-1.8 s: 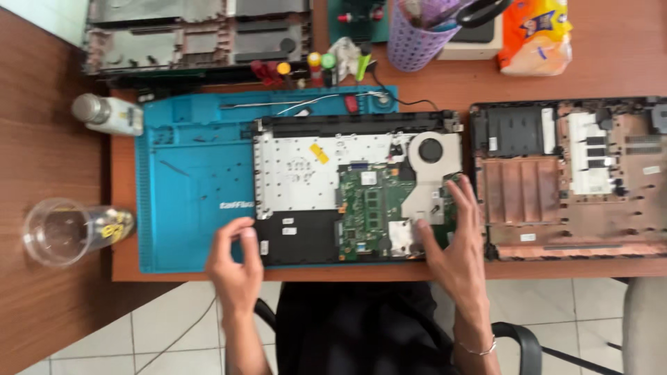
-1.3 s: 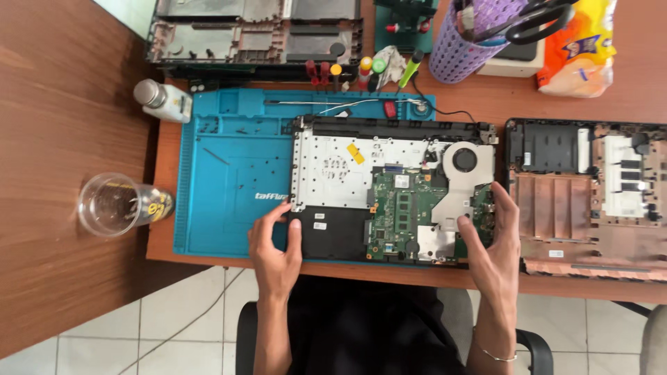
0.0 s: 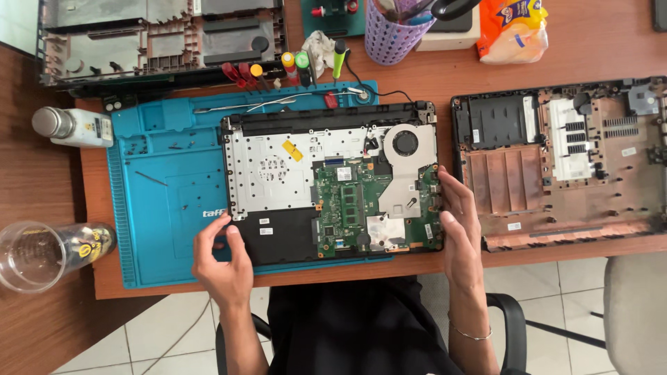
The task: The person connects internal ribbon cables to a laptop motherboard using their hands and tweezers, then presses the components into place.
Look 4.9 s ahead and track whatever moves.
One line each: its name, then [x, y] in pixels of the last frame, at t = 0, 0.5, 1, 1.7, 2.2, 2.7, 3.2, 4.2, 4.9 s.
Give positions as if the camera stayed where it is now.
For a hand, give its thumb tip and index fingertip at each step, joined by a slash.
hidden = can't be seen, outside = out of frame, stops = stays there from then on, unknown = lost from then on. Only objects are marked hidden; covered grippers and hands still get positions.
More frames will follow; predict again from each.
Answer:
thin black-and-white antenna cable: [279, 100] [279, 100] [279, 100] [279, 98] [302, 116] [273, 125] [279, 99] [251, 105] [247, 110]
left hand: [231, 228]/[225, 218] [232, 228]/[225, 220] [227, 179]/[224, 168] [240, 117]/[238, 113] [219, 118]/[241, 113] [218, 116]/[237, 111] [211, 111]/[225, 100] [211, 115]/[225, 108] [214, 113]/[224, 109]
right hand: [443, 215]/[446, 172] [413, 220]/[443, 181] [385, 192]/[386, 158] [347, 156]/[347, 121] [338, 150]/[350, 141] [265, 140]/[263, 101] [252, 140]/[227, 120] [264, 122]/[254, 117] [264, 127]/[248, 121]

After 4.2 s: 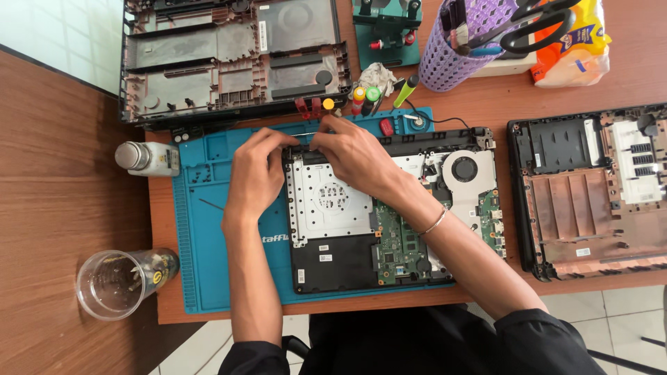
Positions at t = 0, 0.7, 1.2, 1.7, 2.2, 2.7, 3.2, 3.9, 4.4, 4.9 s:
thin black-and-white antenna cable: [311, 135] [307, 141] [310, 151] [315, 158] [335, 167] [336, 209] [328, 214] [334, 215] [332, 219] [337, 216]
left hand: [278, 147]/[292, 140] [282, 145]/[292, 141] [288, 155]/[301, 150] [280, 159]/[301, 150] [279, 157]/[301, 148] [279, 159]/[300, 149] [284, 162]/[300, 152] [283, 157]/[302, 154] [267, 151]/[287, 145] [285, 155]/[302, 152]
right hand: [326, 152]/[317, 148] [326, 157]/[310, 152] [325, 160]/[315, 156] [324, 156]/[325, 156] [316, 162]/[312, 157] [308, 182]/[297, 171] [305, 190]/[291, 168] [318, 197]/[304, 172] [319, 196]/[306, 171] [324, 199]/[309, 177]

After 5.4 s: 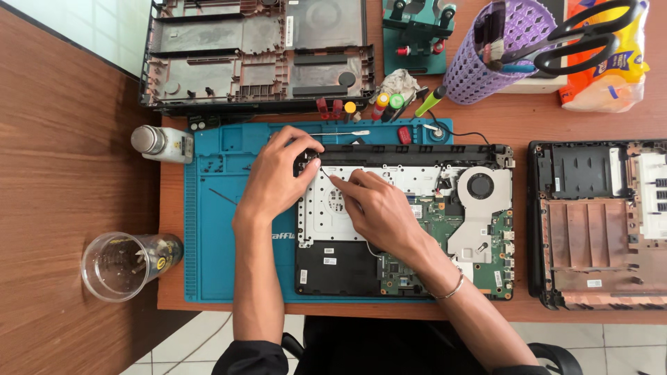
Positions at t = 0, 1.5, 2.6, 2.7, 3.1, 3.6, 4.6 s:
thin black-and-white antenna cable: [356, 208] [362, 170] [356, 170] stops
left hand: [318, 163]/[319, 152] [325, 164]/[317, 155] [324, 164]/[317, 145] [325, 163]/[319, 144] [306, 172]/[312, 170] [310, 176]/[320, 165] [321, 181]/[326, 168]
right hand: [346, 196]/[332, 178] [352, 167]/[353, 160] [343, 170]/[347, 166] [344, 170]/[347, 165] [346, 166]/[348, 164] [344, 163]/[346, 159] [332, 162]/[345, 159]

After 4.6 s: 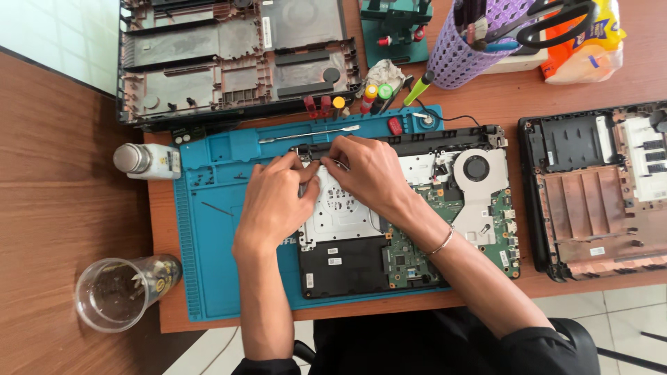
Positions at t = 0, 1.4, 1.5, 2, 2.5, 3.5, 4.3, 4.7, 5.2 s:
thin black-and-white antenna cable: [346, 169] [353, 160] [353, 157] [354, 161] [353, 164] [366, 177] [353, 155] stops
left hand: [315, 181]/[319, 168] [322, 179]/[328, 166] [322, 180]/[330, 166] [331, 180]/[330, 169] [330, 176]/[327, 166] [338, 174]/[334, 161] [330, 191]/[330, 178] [331, 186]/[331, 166] [332, 177]/[334, 160]
right hand: [324, 161]/[337, 157] [347, 158]/[349, 154] [347, 157]/[348, 153] [344, 160]/[347, 156] [350, 170]/[349, 163] [359, 177]/[351, 170] [355, 160]/[356, 152] stops

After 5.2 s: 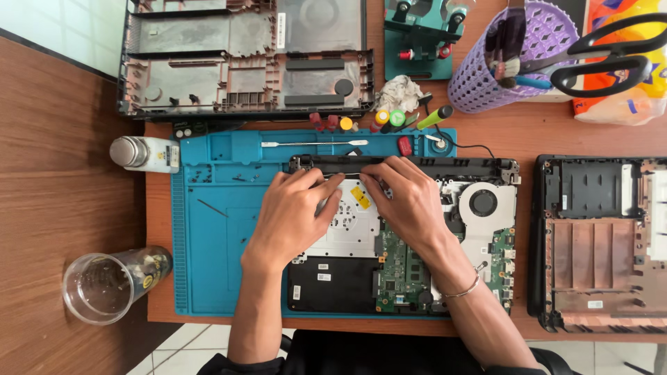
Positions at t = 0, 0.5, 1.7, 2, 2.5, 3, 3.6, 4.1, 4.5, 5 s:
thin black-and-white antenna cable: [362, 175] [365, 181] [370, 175] [369, 170] [378, 172] [375, 185] [372, 183] [371, 181] [372, 182] [376, 186]
left hand: [339, 196]/[342, 177] [346, 203]/[346, 179] [362, 205]/[354, 177] [361, 203]/[355, 178] [364, 204]/[358, 178] [364, 204]/[360, 177] [362, 204]/[361, 177] [353, 197]/[354, 178] [354, 193]/[355, 179] [360, 202]/[355, 178]
right hand: [363, 178]/[367, 172] [373, 190]/[368, 180] [376, 179]/[372, 168] [375, 175]/[372, 163] [384, 175]/[382, 167] [377, 190]/[375, 185] [372, 195]/[365, 185] [375, 198]/[369, 182] [377, 195]/[370, 184] [380, 194]/[375, 184]

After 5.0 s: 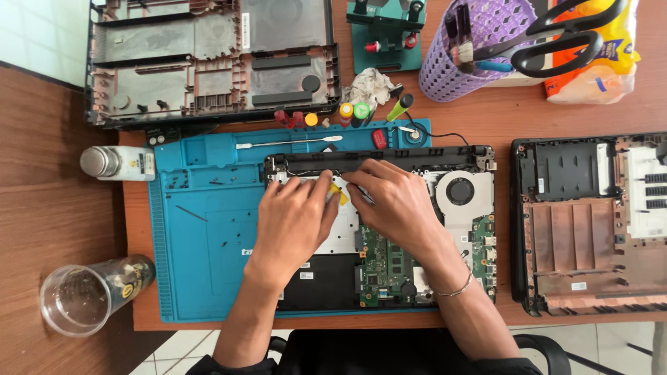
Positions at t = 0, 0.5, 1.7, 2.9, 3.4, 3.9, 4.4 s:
thin black-and-white antenna cable: [349, 180] [352, 183] [350, 188] [348, 187] [363, 179] [364, 165] [367, 173]
left hand: [334, 197]/[328, 174] [323, 186]/[317, 186] [333, 197]/[340, 178] [330, 193]/[336, 177] [335, 192]/[340, 177] [345, 196]/[347, 178] [354, 197]/[347, 175]
right hand: [353, 188]/[348, 178] [362, 199]/[366, 186] [369, 193]/[378, 186] [356, 221]/[363, 216] [384, 191]/[386, 185] [385, 164]/[388, 158] [373, 174]/[378, 167]

